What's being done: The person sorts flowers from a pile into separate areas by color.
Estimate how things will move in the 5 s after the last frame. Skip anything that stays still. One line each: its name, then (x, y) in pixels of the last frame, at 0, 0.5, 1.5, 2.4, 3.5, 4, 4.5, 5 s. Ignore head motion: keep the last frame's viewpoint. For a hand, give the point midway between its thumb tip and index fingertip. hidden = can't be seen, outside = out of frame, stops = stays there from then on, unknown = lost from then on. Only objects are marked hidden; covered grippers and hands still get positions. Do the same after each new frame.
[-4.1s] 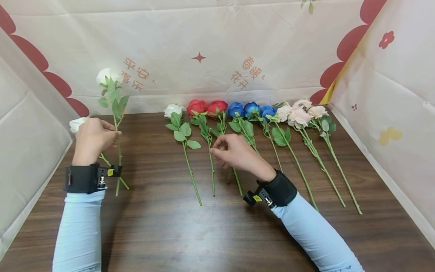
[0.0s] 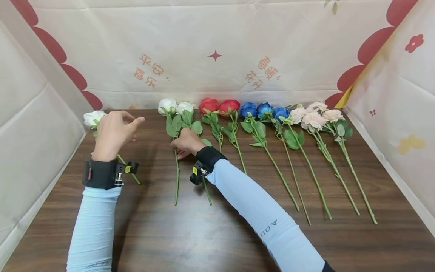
white rose: (109, 144) (109, 144) (109, 144) (112, 146) (111, 133) (146, 129) (196, 138) (215, 146)
left hand: (147, 119) (150, 121) (135, 129) (116, 148) (121, 138) (152, 127) (200, 136) (218, 146)
right hand: (181, 147) (190, 150) (227, 151) (225, 151) (228, 150) (229, 149) (222, 149) (220, 148)

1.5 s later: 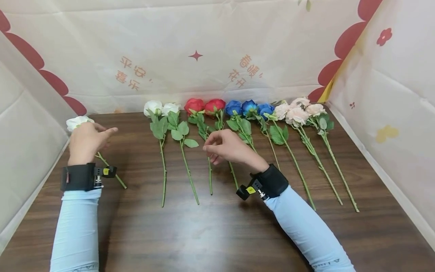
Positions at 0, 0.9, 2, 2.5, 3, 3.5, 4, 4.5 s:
white rose: (93, 149) (95, 151) (92, 138) (128, 131) (178, 138) (197, 145) (201, 141) (202, 141)
left hand: (118, 132) (100, 153) (104, 142) (135, 129) (183, 136) (202, 145) (207, 149) (207, 149)

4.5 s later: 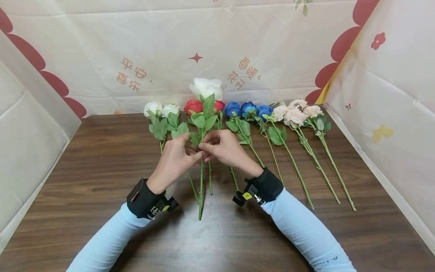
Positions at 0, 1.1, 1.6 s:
white rose: (203, 141) (156, 153) hidden
left hand: (208, 149) (93, 107) unknown
right hand: (207, 147) (165, 151) unknown

